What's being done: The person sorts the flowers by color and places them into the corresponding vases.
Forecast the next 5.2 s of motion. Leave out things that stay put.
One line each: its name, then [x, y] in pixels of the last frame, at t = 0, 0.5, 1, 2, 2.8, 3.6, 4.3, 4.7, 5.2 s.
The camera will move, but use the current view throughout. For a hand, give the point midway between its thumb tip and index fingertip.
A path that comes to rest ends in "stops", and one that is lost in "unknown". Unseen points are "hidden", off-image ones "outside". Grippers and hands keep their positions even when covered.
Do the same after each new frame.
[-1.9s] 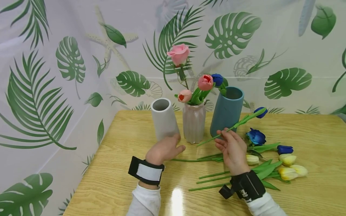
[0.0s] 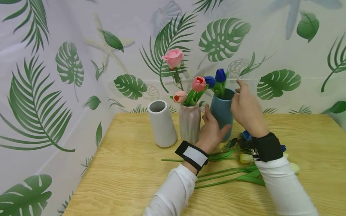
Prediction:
blue rose: [243, 140] [243, 140] [243, 140] [243, 140] [242, 138] [241, 137] [243, 133] [236, 130] [238, 131]
blue tulip: [282, 148] [282, 148] [282, 148] [282, 148] [282, 148] [282, 148] [256, 141] [249, 139] [248, 139]
left hand: [219, 113] [218, 116] [219, 127] [210, 128] [207, 129] [199, 124] [194, 123] [195, 125] [196, 127]
right hand: [237, 87] [233, 99] [232, 120] [219, 144] [203, 160] [201, 145] [213, 137] [213, 135] [218, 137]

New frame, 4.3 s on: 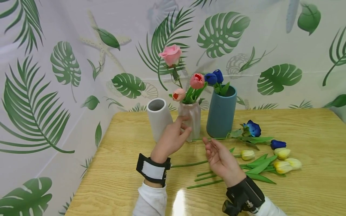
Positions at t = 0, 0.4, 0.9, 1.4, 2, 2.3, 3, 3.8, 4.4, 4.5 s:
blue rose: [243, 131] [235, 129] [238, 129] [234, 132] [233, 128] [231, 130] [239, 129] [271, 127] [281, 149] [277, 144]
blue tulip: [256, 140] [249, 138] [249, 137] [238, 138] [242, 133] [237, 137] [234, 170] stops
left hand: [194, 121] [195, 123] [195, 125] [195, 126] [198, 128] [206, 131] [211, 143] [218, 117] [220, 115] [220, 115]
right hand: [214, 135] [213, 133] [218, 134] [212, 135] [207, 139] [206, 140] [216, 131] [239, 121] [247, 110] [245, 105]

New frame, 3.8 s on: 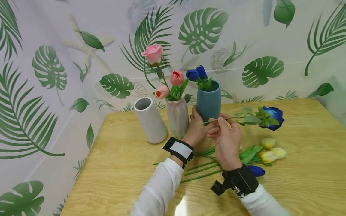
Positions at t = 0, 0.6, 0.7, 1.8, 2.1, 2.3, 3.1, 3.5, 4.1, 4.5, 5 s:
blue rose: [251, 119] [261, 140] [256, 136] [215, 77] stops
blue tulip: [252, 170] [252, 170] [252, 170] [252, 170] [252, 170] [252, 170] [241, 166] [234, 160] [233, 162] [215, 152] [220, 155]
left hand: [206, 113] [208, 111] [208, 111] [204, 113] [204, 120] [204, 121] [195, 123] stops
right hand: [223, 115] [229, 104] [227, 99] [221, 106] [218, 122] [216, 127] [198, 150] [199, 150] [194, 139] [188, 135] [198, 137]

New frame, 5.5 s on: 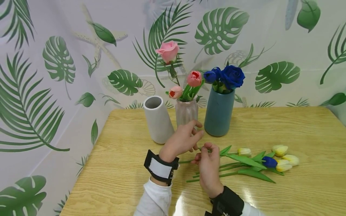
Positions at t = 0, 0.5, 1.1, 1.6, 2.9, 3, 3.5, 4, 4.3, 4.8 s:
blue tulip: [238, 158] [227, 148] [217, 145] [219, 144] [261, 155] [264, 168] [295, 159] [299, 121] [299, 85] [263, 71]
left hand: [206, 128] [205, 127] [201, 125] [201, 125] [202, 128] [203, 128] [209, 129] [217, 128] stops
right hand: [207, 142] [208, 142] [203, 147] [204, 144] [211, 141] [214, 142] [248, 129] [254, 97] [253, 83] [239, 94]

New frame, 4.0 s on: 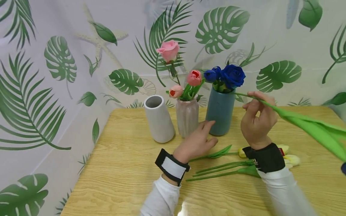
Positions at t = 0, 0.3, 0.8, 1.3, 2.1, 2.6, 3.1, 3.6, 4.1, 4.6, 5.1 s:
blue tulip: [300, 121] [300, 84] [263, 71] [256, 72] [245, 78] [243, 81] stops
left hand: [217, 128] [218, 128] [216, 129] [216, 131] [213, 132] [211, 133] [203, 130] stops
right hand: [255, 97] [254, 83] [240, 93] [246, 93] [241, 98] [232, 110] [224, 130] [210, 156] [206, 157] [207, 157] [207, 149]

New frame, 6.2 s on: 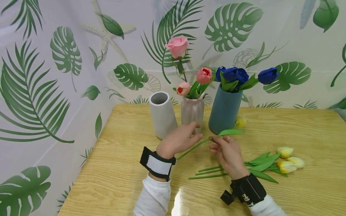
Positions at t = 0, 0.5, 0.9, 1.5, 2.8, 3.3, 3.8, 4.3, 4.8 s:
yellow tulip: [214, 137] [212, 142] [207, 142] [228, 128] [182, 89] [150, 92] stops
left hand: [204, 129] [191, 126] [166, 123] [164, 115] [166, 109] stops
right hand: [217, 135] [212, 136] [207, 135] [214, 125] [172, 99] [174, 98] [176, 121] [187, 141] [219, 156]

